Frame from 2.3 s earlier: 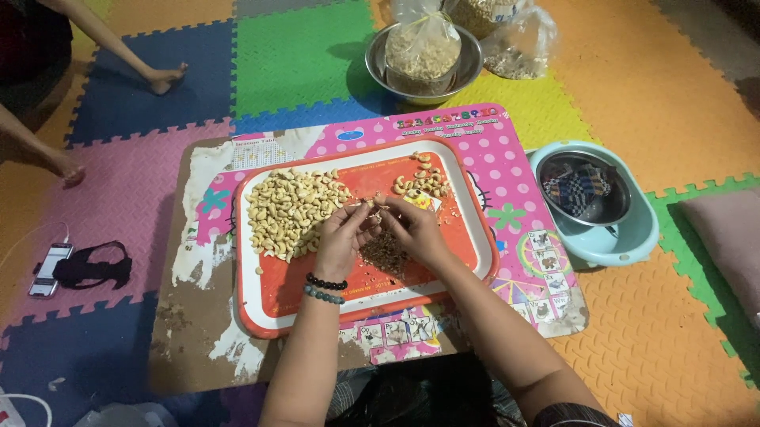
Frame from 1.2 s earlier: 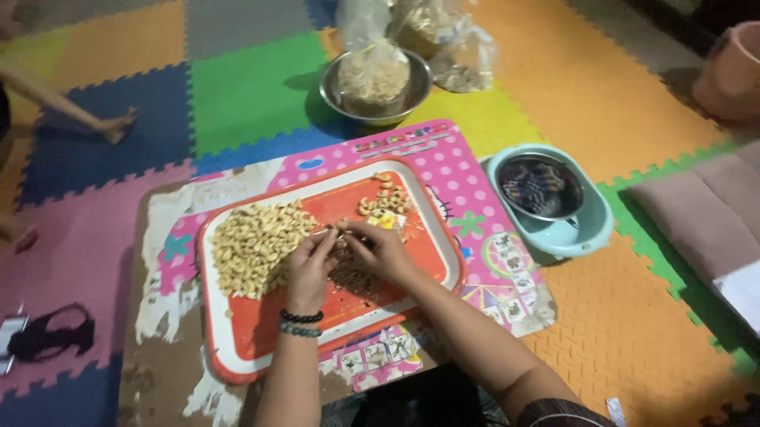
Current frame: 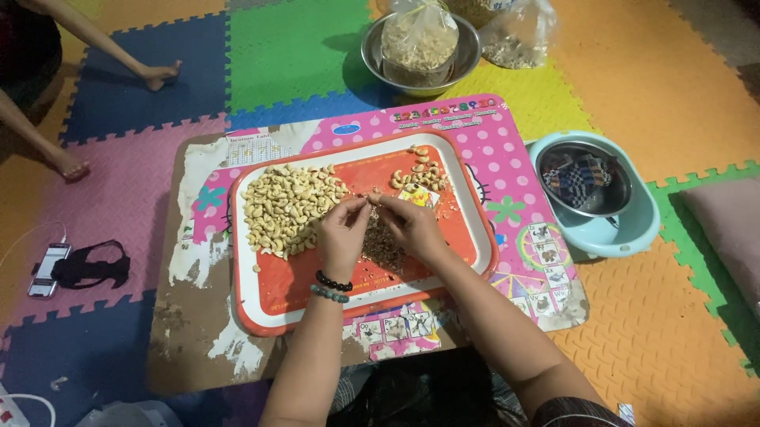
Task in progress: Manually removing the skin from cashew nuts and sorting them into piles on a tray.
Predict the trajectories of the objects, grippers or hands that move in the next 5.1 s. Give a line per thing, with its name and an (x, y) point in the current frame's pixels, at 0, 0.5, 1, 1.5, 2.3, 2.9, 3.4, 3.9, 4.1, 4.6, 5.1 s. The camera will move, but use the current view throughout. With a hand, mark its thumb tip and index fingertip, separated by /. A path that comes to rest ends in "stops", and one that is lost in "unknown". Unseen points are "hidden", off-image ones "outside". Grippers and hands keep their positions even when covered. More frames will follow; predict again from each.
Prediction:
cashew nut: (369, 202) (375, 204) (344, 215) hidden hidden hidden hidden hidden hidden hidden hidden
left hand: (369, 207)/(365, 200) (375, 208)/(369, 203) (353, 207)/(353, 197) (376, 210)/(372, 199) (363, 200)/(366, 193) (371, 204)/(366, 195) stops
right hand: (382, 213)/(377, 198) (381, 211)/(379, 200) (432, 191)/(432, 174) (384, 205)/(393, 166) (377, 208)/(373, 190) (377, 211)/(373, 192) (382, 215)/(378, 200) (378, 208)/(377, 193) (378, 207)/(375, 194) (381, 204)/(379, 188) (376, 209)/(378, 194)

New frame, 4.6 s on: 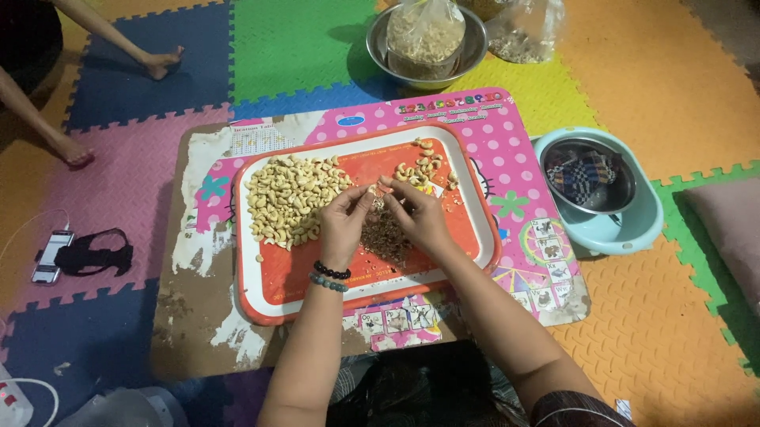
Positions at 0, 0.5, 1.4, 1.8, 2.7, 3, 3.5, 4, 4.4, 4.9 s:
cashew nut: (373, 190) (375, 191) (374, 189) (372, 193) (373, 193) (373, 194) (373, 193) (373, 194) (374, 195) (333, 197)
left hand: (372, 193)/(370, 186) (373, 193)/(372, 188) (376, 195)/(371, 187) (370, 198)/(363, 189) (372, 198)/(367, 195) (373, 199)/(368, 196) (372, 199)/(366, 194) (371, 201)/(367, 197) (373, 200)/(368, 197) (341, 197)/(333, 187)
right hand: (384, 197)/(383, 180) (379, 201)/(381, 186) (393, 192)/(386, 180) (380, 202)/(379, 187) (381, 200)/(382, 188) (382, 204)/(381, 189) (381, 201)/(380, 188) (383, 202)/(382, 189) (389, 204)/(384, 190) (444, 182)/(449, 146)

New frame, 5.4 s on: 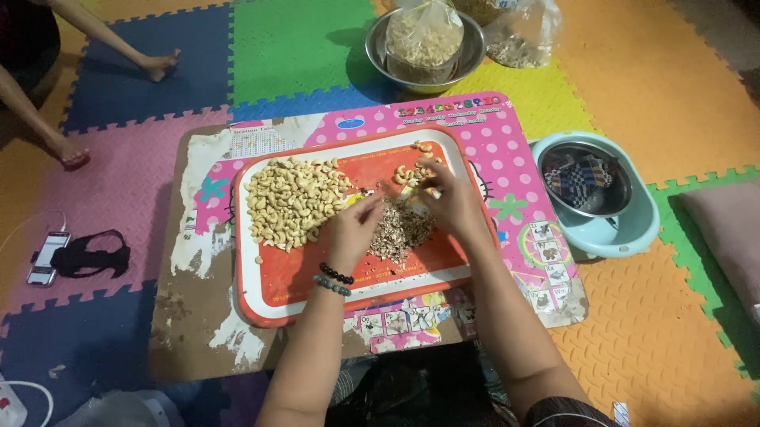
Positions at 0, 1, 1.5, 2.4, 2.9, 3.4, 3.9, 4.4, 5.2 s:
cashew nut: (418, 190) (377, 195) stops
right hand: (419, 197)/(421, 161) (382, 206)/(381, 188) (387, 207)/(383, 195) (387, 208)/(384, 193) (383, 206)/(383, 190) (384, 208)/(383, 192) (388, 202)/(384, 191) (389, 207)/(381, 192) (393, 199)/(386, 184)

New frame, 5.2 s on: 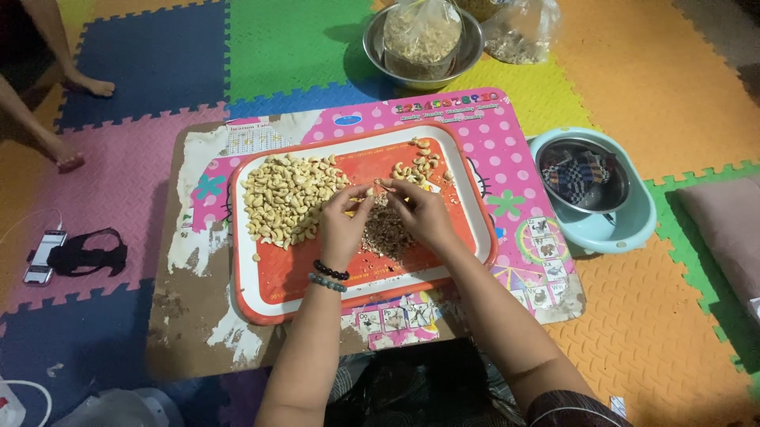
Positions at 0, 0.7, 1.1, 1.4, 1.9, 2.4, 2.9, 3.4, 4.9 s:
cashew nut: (370, 192) (368, 192) (374, 195) (337, 189) hidden hidden hidden hidden hidden
cashew nut: hidden hidden hidden hidden (395, 192) (378, 201) (370, 194) stops
left hand: (371, 198)/(367, 187) (364, 195)/(365, 190) (371, 200)/(371, 198) (342, 194)/(336, 184) (377, 199)/(376, 190) (370, 200)/(372, 194) (363, 194)/(364, 185) stops
right hand: (391, 197)/(384, 182) (388, 205)/(382, 190) (389, 203)/(380, 193) (438, 179)/(448, 153) (394, 197)/(402, 158) (380, 205)/(387, 171) (381, 206)/(376, 185) stops

